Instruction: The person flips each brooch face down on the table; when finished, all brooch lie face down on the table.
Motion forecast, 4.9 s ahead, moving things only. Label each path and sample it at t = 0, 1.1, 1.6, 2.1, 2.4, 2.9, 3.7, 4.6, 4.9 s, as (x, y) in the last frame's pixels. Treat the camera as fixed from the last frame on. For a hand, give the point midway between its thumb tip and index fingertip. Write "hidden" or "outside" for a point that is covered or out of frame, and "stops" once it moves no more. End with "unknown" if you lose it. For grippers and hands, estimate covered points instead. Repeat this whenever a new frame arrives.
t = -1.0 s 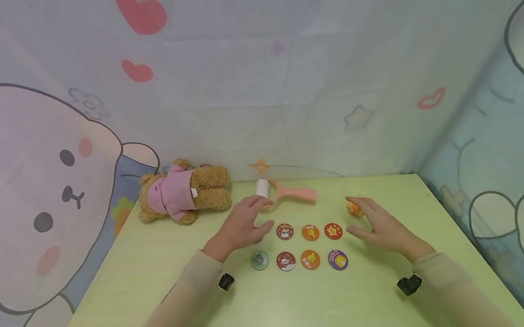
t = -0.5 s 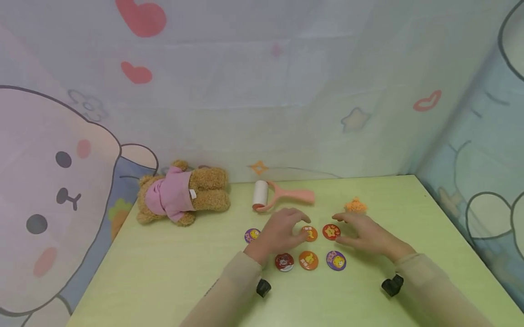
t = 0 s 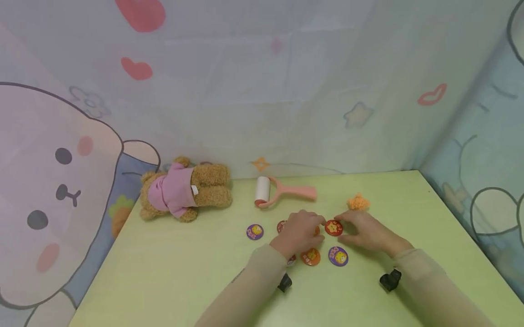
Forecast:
left hand: (318, 227) (321, 228) (326, 228) (326, 228) (326, 226) (325, 224) (326, 217) stops

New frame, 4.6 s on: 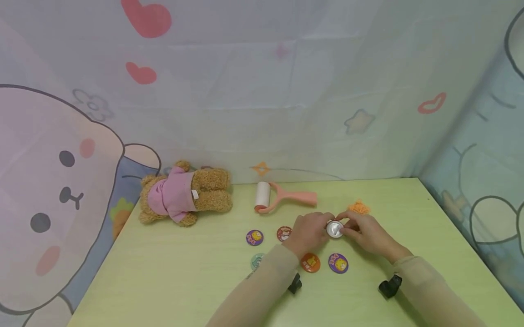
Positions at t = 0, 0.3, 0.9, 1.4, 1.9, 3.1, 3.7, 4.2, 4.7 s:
left hand: (326, 222) (328, 224) (328, 226) (327, 228) (325, 230) (321, 232) (325, 225) (318, 224) (309, 227)
right hand: (331, 222) (332, 222) (331, 226) (330, 226) (329, 228) (328, 230) (327, 225) (323, 223) (313, 225)

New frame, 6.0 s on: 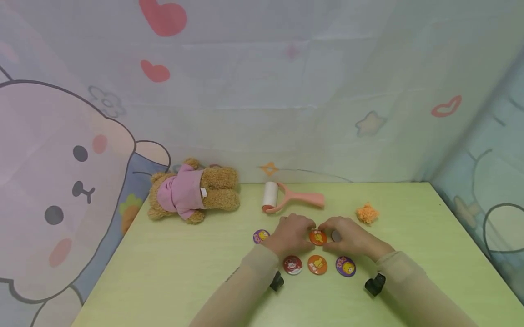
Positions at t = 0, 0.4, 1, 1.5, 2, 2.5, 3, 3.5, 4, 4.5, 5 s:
orange brooch with yellow cartoon figure: (318, 237) (318, 238) (318, 237) (319, 237) (318, 236) (317, 236) (317, 234) (316, 232) (316, 228) stops
left hand: (309, 232) (309, 233) (310, 233) (310, 232) (311, 232) (309, 232) (308, 230) (306, 225) (307, 222) (308, 217) (310, 218)
right hand: (315, 234) (315, 234) (314, 233) (314, 233) (315, 232) (314, 233) (315, 231) (314, 228) (315, 223) (316, 219) (317, 219)

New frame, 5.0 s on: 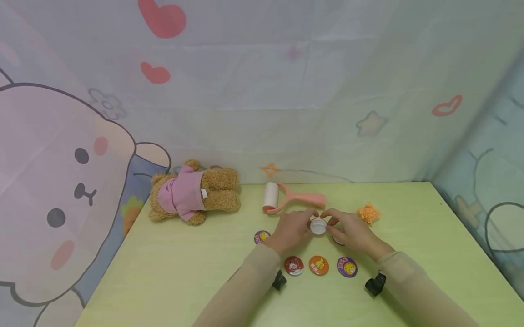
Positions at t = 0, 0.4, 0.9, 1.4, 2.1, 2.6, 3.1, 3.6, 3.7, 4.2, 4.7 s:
orange brooch with yellow cartoon figure: (318, 226) (318, 227) (319, 226) (318, 228) (317, 232) stops
left hand: (311, 218) (312, 220) (313, 223) (313, 227) (310, 233) (310, 234) (309, 235) (310, 235) (309, 235) (312, 229) (305, 225)
right hand: (317, 219) (318, 222) (315, 222) (315, 224) (315, 228) stops

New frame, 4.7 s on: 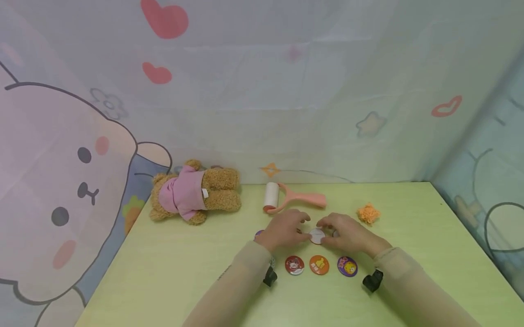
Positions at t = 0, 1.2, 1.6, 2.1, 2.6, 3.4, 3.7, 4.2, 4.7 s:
left hand: (305, 224) (290, 226) (288, 228) stops
right hand: (314, 229) (300, 225) (297, 227) (295, 231) stops

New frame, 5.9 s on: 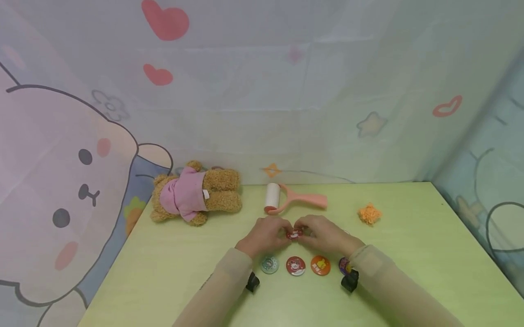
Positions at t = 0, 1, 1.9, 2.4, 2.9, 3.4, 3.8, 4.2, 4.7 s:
left hand: (289, 233) (287, 230) (291, 222) (290, 224) (288, 227) (289, 227) (289, 229) (289, 232) (289, 234)

